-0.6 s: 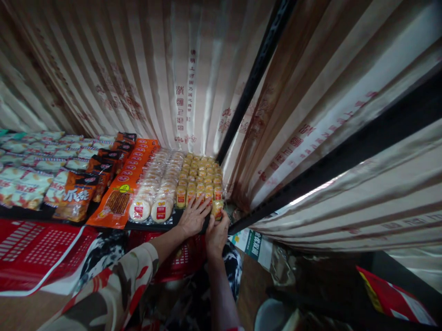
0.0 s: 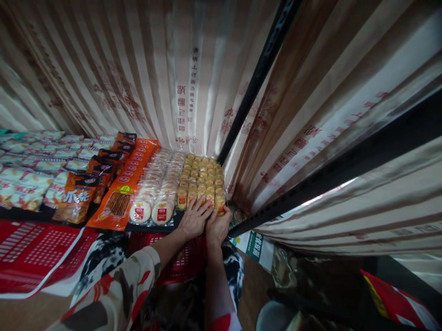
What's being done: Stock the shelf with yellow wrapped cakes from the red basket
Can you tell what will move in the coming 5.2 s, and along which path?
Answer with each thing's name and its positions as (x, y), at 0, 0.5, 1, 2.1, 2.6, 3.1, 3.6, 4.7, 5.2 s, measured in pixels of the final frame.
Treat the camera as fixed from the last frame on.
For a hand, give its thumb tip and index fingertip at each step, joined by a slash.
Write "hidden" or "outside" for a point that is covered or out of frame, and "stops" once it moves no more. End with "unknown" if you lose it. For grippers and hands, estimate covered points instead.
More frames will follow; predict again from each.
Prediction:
right hand: (217, 210)/(222, 206) (217, 213)/(218, 206) (217, 214)/(221, 203) (215, 216)/(218, 204) (215, 216)/(217, 206) (214, 216)/(216, 206) (215, 217)/(216, 206) (213, 188)/(216, 179) (206, 166)/(207, 160)

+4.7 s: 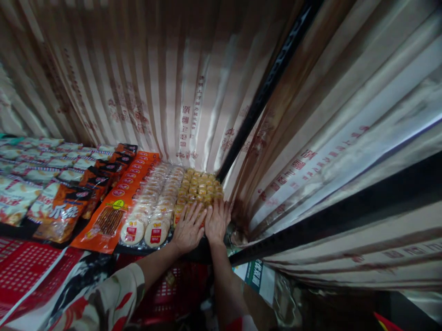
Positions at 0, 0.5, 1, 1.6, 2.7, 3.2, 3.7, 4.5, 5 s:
left hand: (204, 227)/(207, 209) (200, 187)/(202, 178) (199, 184)/(200, 176) (199, 179)/(199, 174) (203, 188)/(204, 181) (204, 187)/(205, 179) (205, 202)/(206, 193) (205, 212)/(205, 197) (202, 231)/(204, 216)
right hand: (211, 207)/(215, 197) (205, 182)/(207, 176) (202, 178)/(203, 173) (202, 175)/(204, 171) (208, 184)/(210, 179) (212, 183)/(213, 178) (215, 205)/(219, 198) (220, 222)/(224, 212) (208, 229)/(217, 218)

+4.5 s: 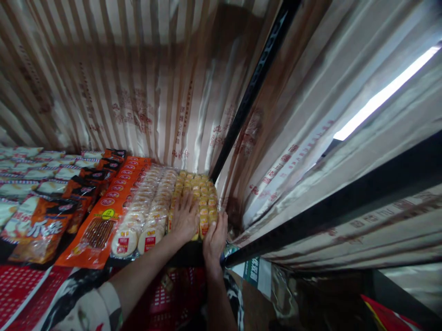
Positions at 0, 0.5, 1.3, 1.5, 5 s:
left hand: (200, 214)/(200, 199) (198, 234)/(200, 218) (196, 233)/(197, 217) (196, 244)/(196, 226) unknown
right hand: (215, 223)/(219, 213) (204, 231)/(213, 219) (202, 231)/(212, 219) (203, 235)/(211, 221) (161, 288)/(152, 283)

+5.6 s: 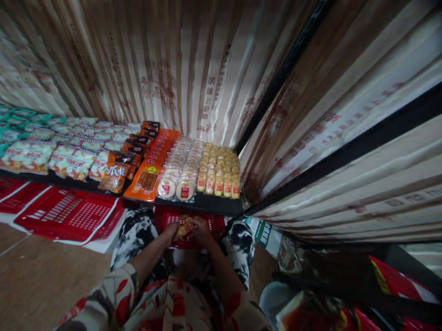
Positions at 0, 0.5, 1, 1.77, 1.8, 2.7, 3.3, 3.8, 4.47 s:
yellow wrapped cake: (184, 230) (184, 231) (192, 230) (204, 206) (204, 205) (200, 188) stops
left hand: (182, 226)/(184, 228) (187, 223)/(187, 230) (193, 214)/(195, 232) (201, 210)/(202, 208) (201, 210)/(202, 207) (203, 204)/(204, 197) (204, 203)/(207, 198) (204, 205)/(207, 199) (203, 215)/(208, 206)
right hand: (193, 228)/(187, 223) (192, 238)/(183, 224) (195, 236)/(191, 226) (206, 210)/(205, 202) (206, 209)/(205, 201) (204, 198)/(203, 193) (206, 200)/(204, 192) (206, 202)/(206, 192) (206, 209)/(202, 202)

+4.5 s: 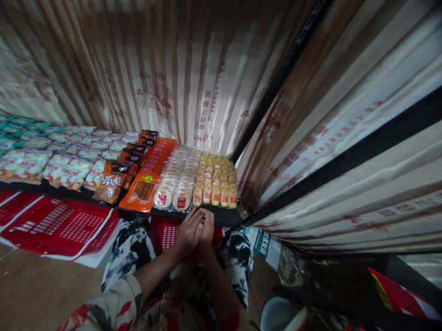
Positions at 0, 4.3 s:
left hand: (200, 226)/(205, 216) (179, 225)/(178, 229)
right hand: (203, 219)/(199, 212) (172, 230)/(173, 230)

